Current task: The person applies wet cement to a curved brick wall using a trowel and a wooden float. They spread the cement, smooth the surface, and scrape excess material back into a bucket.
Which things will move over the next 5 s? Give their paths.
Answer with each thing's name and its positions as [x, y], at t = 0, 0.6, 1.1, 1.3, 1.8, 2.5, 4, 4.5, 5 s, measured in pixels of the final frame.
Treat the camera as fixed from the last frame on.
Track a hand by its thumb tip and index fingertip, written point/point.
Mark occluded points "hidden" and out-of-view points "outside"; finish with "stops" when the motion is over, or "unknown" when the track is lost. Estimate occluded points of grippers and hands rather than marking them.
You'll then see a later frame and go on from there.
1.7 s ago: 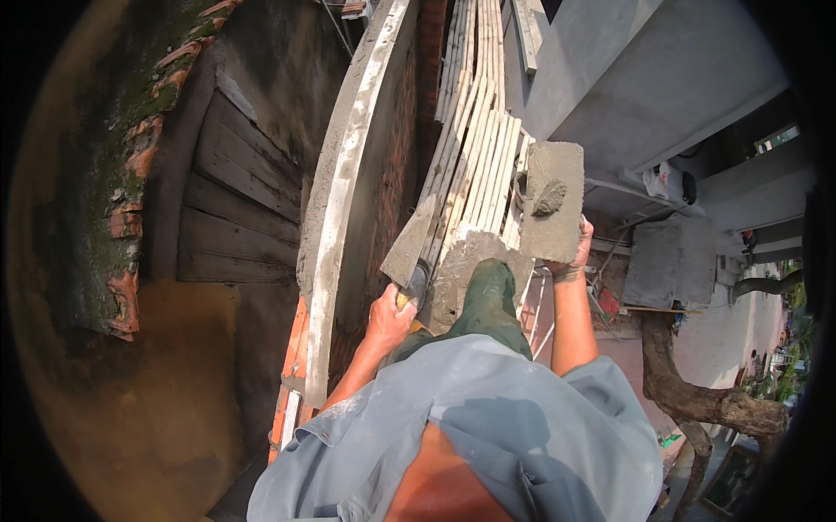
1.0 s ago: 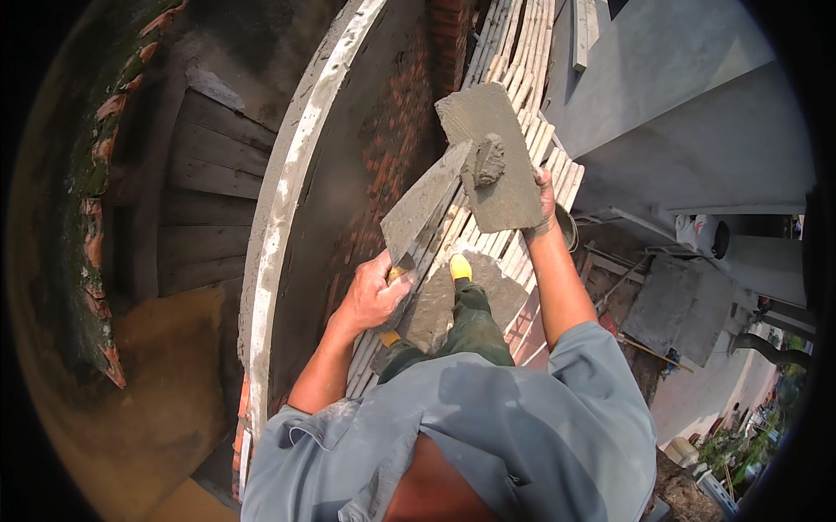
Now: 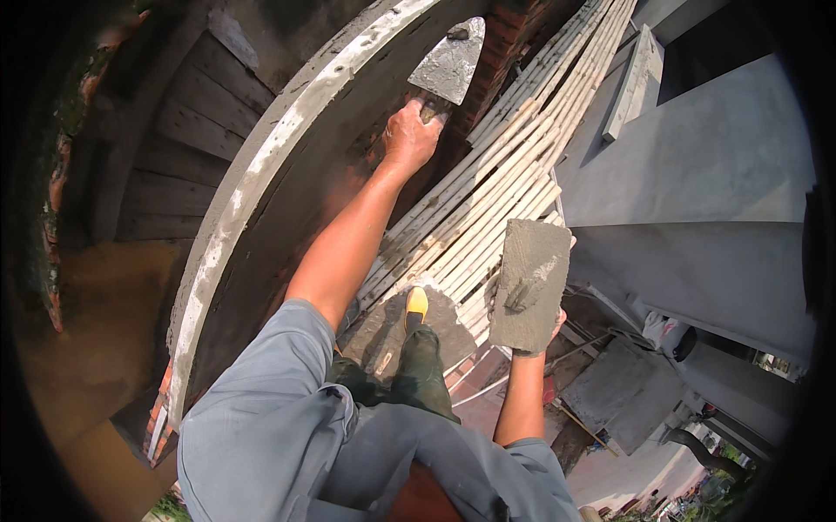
pointed steel trowel with wooden handle: [445, 70] [408, 84] [364, 128] [345, 142] [282, 235] [356, 326] [237, 337] [213, 390] [285, 331]
cement-coated wooden float: [530, 284] [543, 276] [528, 275] [519, 273] [482, 274] [420, 285] [413, 286] [368, 297] [358, 306]
left hand: [443, 118]/[424, 107] [423, 112]/[424, 128] [382, 156]/[386, 170] [362, 180]/[368, 194] [298, 270]/[305, 277] [323, 372]/[328, 347] [248, 361]/[253, 368] [231, 427]/[231, 425] [286, 369]/[285, 367]
right hand: [560, 312]/[541, 283] [572, 304]/[555, 275] [561, 303]/[541, 276] [551, 301]/[532, 276] [528, 302]/[498, 276] [484, 310]/[442, 290] [467, 306]/[435, 286] [429, 314]/[395, 299] [392, 327]/[367, 301]

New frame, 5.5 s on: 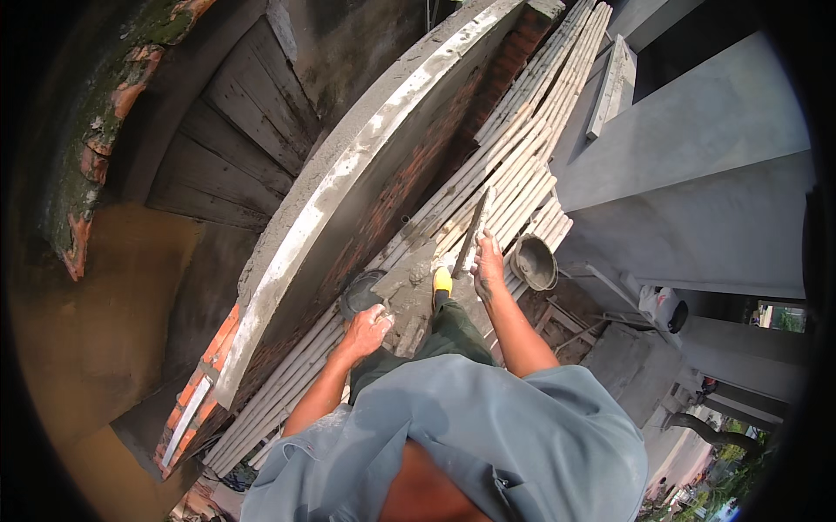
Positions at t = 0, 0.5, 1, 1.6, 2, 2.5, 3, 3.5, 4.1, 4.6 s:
pointed steel trowel with wooden handle: [402, 281] [357, 258] [264, 221] [261, 231] [258, 233] [274, 222] [278, 208] [213, 281] [182, 363] [188, 381]
cement-coated wooden float: [474, 231] [481, 177] [426, 118] [526, 44] [507, 34] [462, 79] [394, 163] [440, 111] [336, 267] [268, 246]
left hand: [392, 319]/[387, 319] [359, 309]/[343, 312] [285, 273]/[270, 275] [285, 282]/[271, 278] [284, 285]/[271, 280] [290, 278]/[273, 277] [295, 262]/[275, 258] [256, 340]/[245, 340] [228, 400]/[221, 404] [234, 408]/[224, 413]
right hand: [480, 238]/[482, 227] [483, 179]/[480, 179] [426, 117]/[439, 121] [532, 34]/[524, 40] [508, 27]/[507, 31] [456, 76]/[468, 77] [389, 176]/[415, 154] [436, 101]/[444, 113] [338, 255]/[348, 250] [275, 291]/[280, 207]

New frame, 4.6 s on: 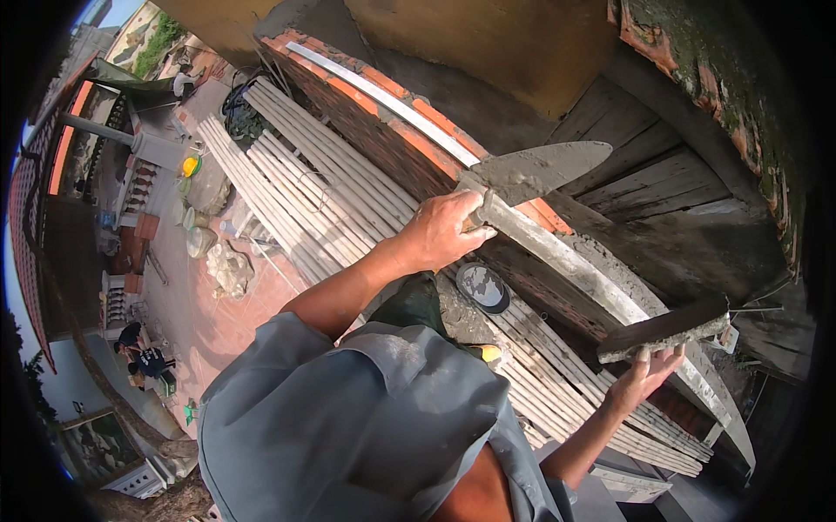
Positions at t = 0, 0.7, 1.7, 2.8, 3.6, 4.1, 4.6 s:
pointed steel trowel with wooden handle: [525, 175] [322, 129] [217, 203] [206, 128] [284, 19] stops
cement-coated wooden float: [664, 330] [360, 164] [193, 186] [198, 104] [289, 16] [287, 5] [278, 12]
short thin aluminium strip: [389, 103] [389, 103] [389, 103] [389, 103] [353, 80] [334, 17] outside
left hand: [491, 234]/[476, 213] [335, 191]/[355, 154] [195, 190]/[197, 187] [198, 110]/[200, 110] [287, 20]/[278, 18] [283, 12]/[278, 4] outside
right hand: [645, 346]/[676, 332] [348, 200]/[376, 143] [394, 127]/[405, 78] [399, 122]/[409, 86] [395, 121]/[402, 101] [376, 25]/[381, 7] outside

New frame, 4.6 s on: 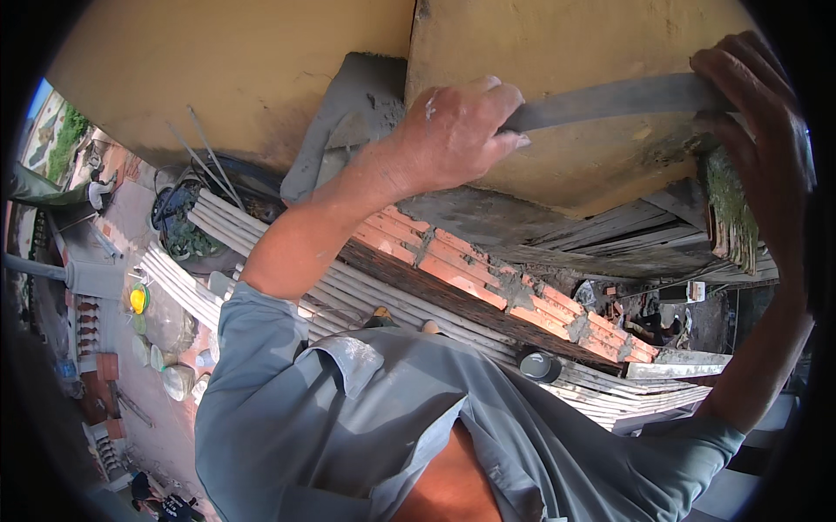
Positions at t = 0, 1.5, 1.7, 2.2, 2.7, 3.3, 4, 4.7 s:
long cement-stained straightedge: [679, 371] [679, 371] [679, 371] [689, 380] [688, 376] [688, 374] [679, 416] [622, 508]
short thin aluminium strip: [614, 98] [383, 17] stops
left hand: [509, 141]/[506, 99] outside [643, 197]/[641, 167] [636, 380]/[642, 349] [627, 379]/[634, 351] [619, 368]/[620, 344] [561, 400]/[566, 374] [493, 402]/[519, 389]
right hand: [723, 147]/[716, 93] [624, 407]/[624, 404] [613, 408]/[612, 406] [580, 441]/[580, 438] [570, 440]/[570, 437] [579, 421]/[577, 418] [677, 449]/[667, 421] unknown

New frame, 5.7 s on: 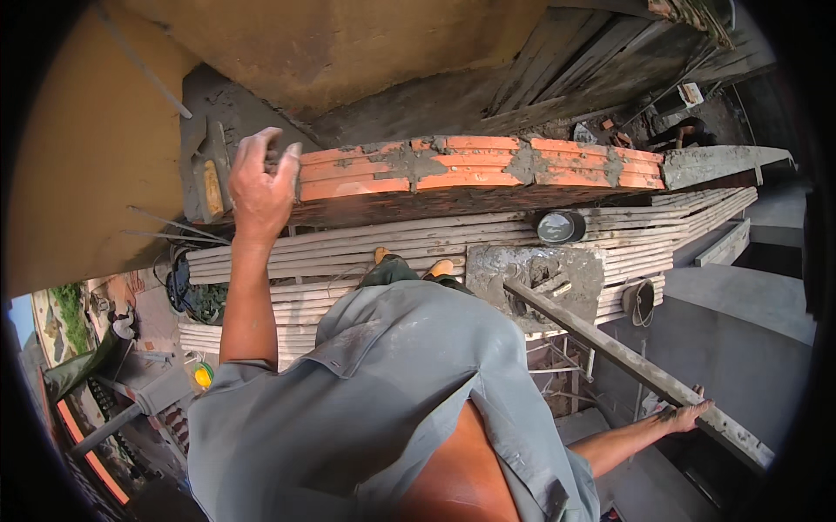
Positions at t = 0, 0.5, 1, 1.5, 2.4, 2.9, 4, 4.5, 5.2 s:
pointed steel trowel with wooden handle: [202, 163] [191, 164] [167, 137] outside [634, 371] hidden [630, 462] [551, 368] [496, 271]
long cement-stained straightedge: [640, 368] [667, 367] [672, 368] [655, 371] [653, 442] [684, 478] [611, 430] [580, 417] [502, 428]
left hand: [293, 159]/[279, 142] [197, 177]/[188, 180] [186, 167]/[177, 172] [318, 96]/[312, 83] [580, 339]/[587, 328] [699, 480]/[689, 470] [592, 432]/[594, 422] [521, 354]/[517, 345] [482, 267]/[479, 257]
right hand: [712, 399]/[705, 398] [681, 355]/[682, 360] [660, 345]/[665, 364] [660, 357]/[659, 373] [654, 468]/[667, 447] [653, 462]/[664, 443] [632, 488]/[640, 467] [624, 505]/[626, 489] outside

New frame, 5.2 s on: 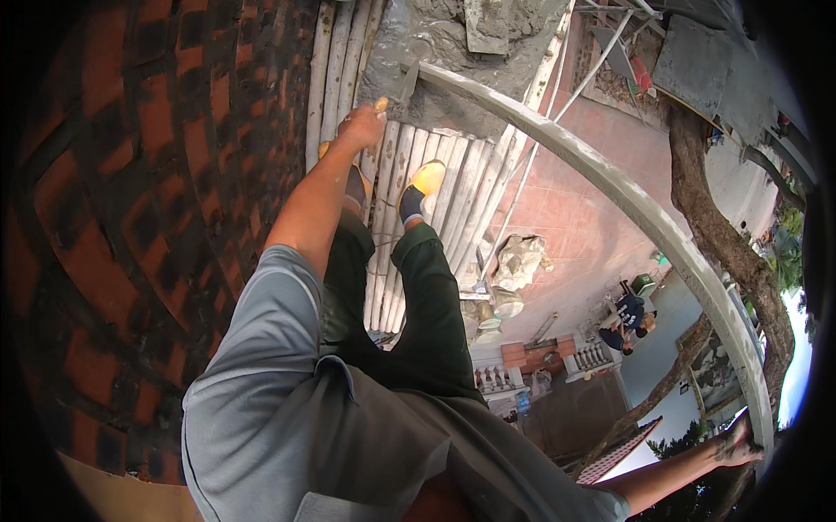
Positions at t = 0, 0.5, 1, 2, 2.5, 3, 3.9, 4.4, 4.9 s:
pointed steel trowel with wooden handle: [404, 89] [397, 73] [547, 153] [726, 348] [712, 317] hidden hidden [632, 222] [670, 251]
long cement-stained straightedge: [647, 215] [630, 211] [671, 247] [748, 375] [770, 401] hidden hidden [761, 419] [710, 275]
left hand: [383, 120]/[367, 115] [376, 111]/[370, 107] [492, 220]/[483, 191] [633, 400]/[638, 372] [623, 381]/[620, 353] unknown

